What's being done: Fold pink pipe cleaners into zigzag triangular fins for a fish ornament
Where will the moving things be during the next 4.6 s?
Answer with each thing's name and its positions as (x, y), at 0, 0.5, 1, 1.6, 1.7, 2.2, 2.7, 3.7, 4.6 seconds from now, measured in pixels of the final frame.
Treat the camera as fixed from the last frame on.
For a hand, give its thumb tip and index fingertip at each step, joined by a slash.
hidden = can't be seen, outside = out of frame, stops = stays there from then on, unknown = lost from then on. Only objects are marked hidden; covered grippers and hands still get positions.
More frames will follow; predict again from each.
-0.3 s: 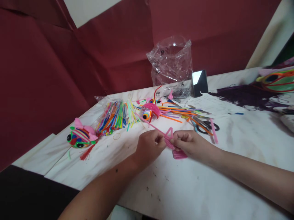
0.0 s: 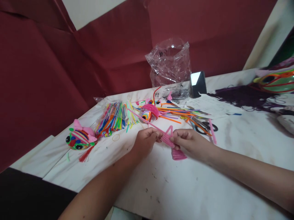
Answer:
left hand: (160, 133)/(162, 137) (170, 139)/(166, 138) (163, 137)/(164, 137) (164, 138)/(162, 141) (165, 139)/(163, 140) (164, 139)/(162, 141) (165, 140)/(162, 141) (164, 138)/(166, 136) (161, 132)/(160, 135)

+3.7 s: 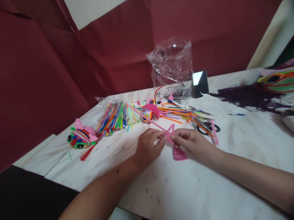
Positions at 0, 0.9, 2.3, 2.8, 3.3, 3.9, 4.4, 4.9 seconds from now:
pink pipe cleaner fin with long tail: (169, 137) (168, 136) (166, 140) (170, 146) (170, 143) (165, 139) (163, 139) (169, 142)
left hand: (165, 138)/(168, 136) (163, 132)/(161, 135) (166, 137)/(164, 140) (165, 147)/(168, 151) (164, 146)/(167, 151) (165, 135)/(163, 138) (163, 133)/(162, 137) (167, 136)/(165, 141)
right hand: (170, 137)/(177, 145) (171, 135)/(177, 144) (169, 139)/(172, 148) (172, 137)/(172, 142) (171, 138)/(170, 141) (177, 142)/(168, 143) (172, 133)/(172, 143) (171, 141)/(176, 147)

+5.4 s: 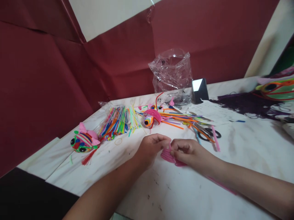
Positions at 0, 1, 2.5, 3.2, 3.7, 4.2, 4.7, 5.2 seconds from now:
pink pipe cleaner fin with long tail: (167, 153) (169, 154) (168, 146) (168, 144) (168, 145) (168, 146) stops
left hand: (169, 142)/(169, 143) (171, 146)/(170, 147) (171, 144)/(167, 147) (169, 143)/(167, 145) (170, 146)/(166, 135) (172, 146)/(158, 120) (163, 138)/(159, 122) (167, 139)/(165, 143)
right hand: (170, 154)/(177, 158) (174, 156)/(178, 158) (172, 145)/(174, 151) (174, 143)/(173, 147) (175, 148)/(173, 153) (172, 148)/(171, 153) (174, 147)/(179, 154) (171, 143)/(172, 151)

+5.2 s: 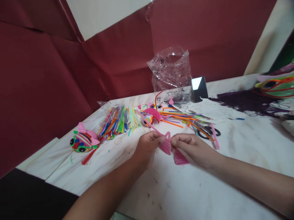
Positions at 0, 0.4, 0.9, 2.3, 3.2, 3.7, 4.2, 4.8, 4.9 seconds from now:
pink pipe cleaner fin with long tail: (166, 145) (169, 147) (169, 147) (161, 144) (170, 153) (169, 147) (168, 143) (170, 141) (170, 140)
left hand: (167, 138)/(164, 141) (168, 141)/(167, 144) (168, 143)/(169, 146) (164, 136)/(163, 142) (172, 146)/(170, 148) unknown

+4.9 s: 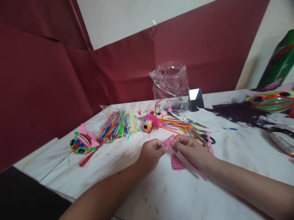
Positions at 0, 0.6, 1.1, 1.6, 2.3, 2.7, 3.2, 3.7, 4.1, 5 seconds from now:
pink pipe cleaner fin with long tail: (169, 144) (169, 142) (168, 144) (167, 150) (167, 152) (162, 147) (163, 147) (162, 146) (166, 147) (167, 149)
left hand: (168, 147)/(164, 151) (166, 144)/(166, 146) (166, 143)/(166, 149) (169, 146)/(166, 148) (168, 150)/(166, 153) (164, 143)/(163, 146) (166, 143)/(164, 147) (164, 141)/(161, 146) (167, 147)/(166, 150) (168, 147)/(166, 149)
right hand: (170, 143)/(177, 148) (171, 140)/(175, 146) (170, 141)/(172, 148) (166, 149)/(170, 154) (168, 143)/(174, 152) (167, 143)/(169, 150) (167, 147)/(169, 151) (173, 143)/(173, 146) (170, 148)/(170, 156) (168, 147)/(170, 156)

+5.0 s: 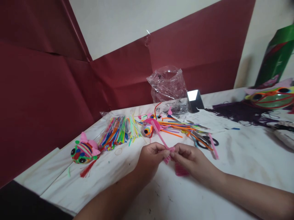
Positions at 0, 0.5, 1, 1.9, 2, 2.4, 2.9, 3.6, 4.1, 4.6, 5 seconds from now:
pink pipe cleaner fin with long tail: (169, 155) (165, 154) (163, 151) (170, 153) (170, 152) (169, 153) (169, 157) (170, 163) (168, 153) (168, 157) (169, 161)
left hand: (170, 152)/(168, 154) (167, 146)/(164, 149) (165, 143)/(163, 150) (165, 143)/(167, 151) (165, 145)/(166, 152) (165, 152)/(165, 156) (169, 153)/(168, 158) (172, 155)/(169, 159) (165, 152)/(168, 155) (167, 151)/(167, 154) (169, 152)/(167, 157)
right hand: (170, 152)/(173, 161) (169, 148)/(173, 158) (166, 157)/(168, 161) (170, 148)/(176, 156) (171, 147)/(177, 155) (170, 149)/(175, 156) (170, 148)/(173, 155) (174, 152)/(174, 156) (170, 150)/(178, 159) (168, 154)/(174, 158) (169, 157)/(173, 160)

